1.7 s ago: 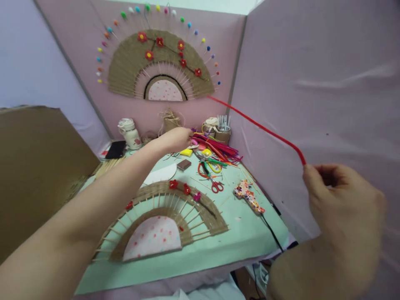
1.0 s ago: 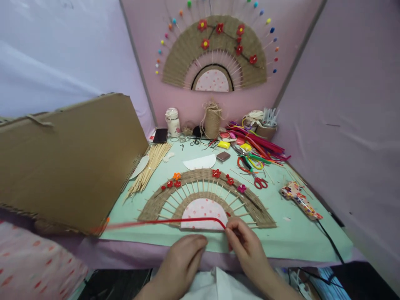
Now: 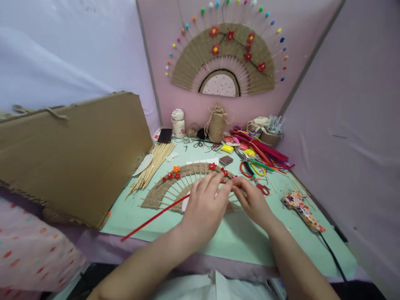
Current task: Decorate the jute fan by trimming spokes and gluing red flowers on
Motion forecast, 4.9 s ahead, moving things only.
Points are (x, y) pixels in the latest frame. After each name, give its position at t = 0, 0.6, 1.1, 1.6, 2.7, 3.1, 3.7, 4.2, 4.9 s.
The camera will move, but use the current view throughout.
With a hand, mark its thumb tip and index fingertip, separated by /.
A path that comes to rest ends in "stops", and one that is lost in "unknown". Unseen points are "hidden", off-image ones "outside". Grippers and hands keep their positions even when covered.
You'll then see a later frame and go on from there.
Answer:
red pipe cleaner: (175, 204) (182, 201) (212, 176) (204, 209) (200, 215) (201, 217) (201, 216) (216, 180) (221, 178)
left hand: (224, 198)/(231, 184) (211, 181)/(211, 185) (217, 180)/(218, 176) (215, 171)/(220, 179) (223, 179)/(217, 179) (223, 178)/(218, 179) (222, 177)/(216, 176) (225, 181)/(222, 175) (221, 180)/(224, 182)
right hand: (233, 187)/(231, 188) (219, 180)/(217, 184) (234, 167)/(230, 168) (227, 170)/(223, 172) (220, 177)/(219, 179) (219, 179)/(220, 180) (218, 184)/(219, 187) (222, 176)/(224, 181) (224, 176)/(225, 176)

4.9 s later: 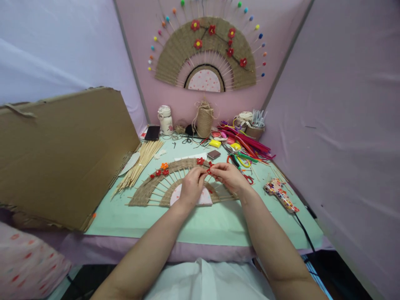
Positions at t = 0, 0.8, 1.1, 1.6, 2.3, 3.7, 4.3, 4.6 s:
red pipe cleaner: (207, 172) (206, 174) (207, 174) (181, 228) (191, 210) (182, 230) (186, 214) (172, 205)

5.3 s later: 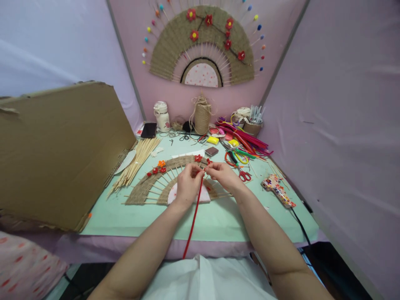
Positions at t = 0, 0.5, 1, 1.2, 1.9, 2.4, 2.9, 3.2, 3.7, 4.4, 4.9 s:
red pipe cleaner: (196, 210) (189, 202) (197, 209) (200, 208) (214, 203) (206, 205) (192, 205) (201, 203) (194, 202) (173, 161) (177, 160)
right hand: (205, 169)/(205, 172) (205, 172)/(207, 173) (200, 173)/(202, 177) (198, 174)/(202, 176) (202, 171)/(205, 173) (202, 168)/(205, 171) (203, 164)/(207, 167) (205, 163)/(209, 166) (204, 165)/(211, 169) (206, 164)/(205, 160) (205, 168)/(202, 167)

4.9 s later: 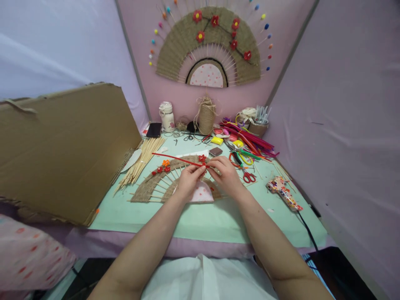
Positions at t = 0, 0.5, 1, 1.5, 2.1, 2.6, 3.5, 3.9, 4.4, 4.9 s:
red pipe cleaner: (181, 159) (186, 161) (176, 161) (178, 162) (179, 162) (204, 188) (178, 158) (177, 163) (180, 176) (187, 201)
left hand: (207, 167)/(206, 168) (206, 167)/(203, 168) (209, 169)/(209, 169) (205, 166)/(203, 168) (207, 166)/(204, 168) (211, 174)/(213, 173) (207, 168)/(206, 171) (204, 166)/(204, 168) (209, 170)/(208, 165) (211, 173)/(208, 171)
right hand: (209, 168)/(206, 167) (208, 168)/(206, 169) (210, 168)/(213, 171) (209, 169)/(209, 163) (209, 167)/(209, 170) (210, 170)/(215, 174) (208, 166)/(209, 170) (208, 166)/(206, 165) (212, 163)/(211, 164) (208, 171)/(210, 174)

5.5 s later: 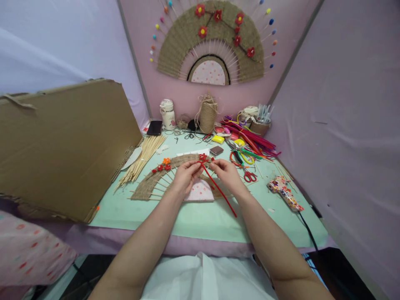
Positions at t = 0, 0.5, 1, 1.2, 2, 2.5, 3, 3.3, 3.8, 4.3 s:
red pipe cleaner: (217, 187) (219, 192) (222, 192) (219, 194) (221, 204) (230, 205) (222, 195) (215, 199) (207, 197) (209, 196)
left hand: (202, 163)/(198, 162) (204, 164)/(201, 163) (205, 165)/(203, 164) (204, 166)/(203, 165) (210, 169)/(209, 166) (211, 170)/(210, 168) (208, 168)/(207, 165) (207, 169)/(207, 166) (207, 171)/(209, 169) (210, 172)/(208, 168)

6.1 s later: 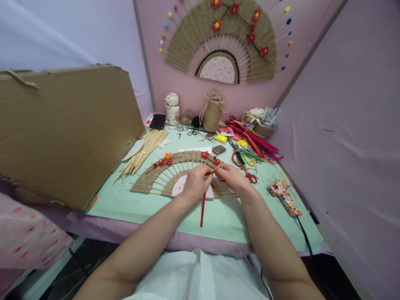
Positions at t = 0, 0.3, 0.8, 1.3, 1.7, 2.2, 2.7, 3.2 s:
red pipe cleaner: (204, 197) (209, 195) (199, 200) (209, 197) (210, 194) (213, 195) (213, 196) (219, 187)
left hand: (210, 174)/(215, 174) (211, 168)/(207, 167) (210, 174)/(209, 169) (215, 174)/(214, 170) (211, 168)/(209, 167) (213, 171)/(211, 168) (212, 166)/(211, 166) (208, 165)/(206, 164)
right hand: (213, 169)/(217, 174) (216, 165)/(214, 162) (214, 170)/(214, 172) (216, 170)/(220, 172) (215, 164)/(215, 166) (213, 167)/(214, 170) (213, 166)/(214, 168) (209, 170)/(211, 173)

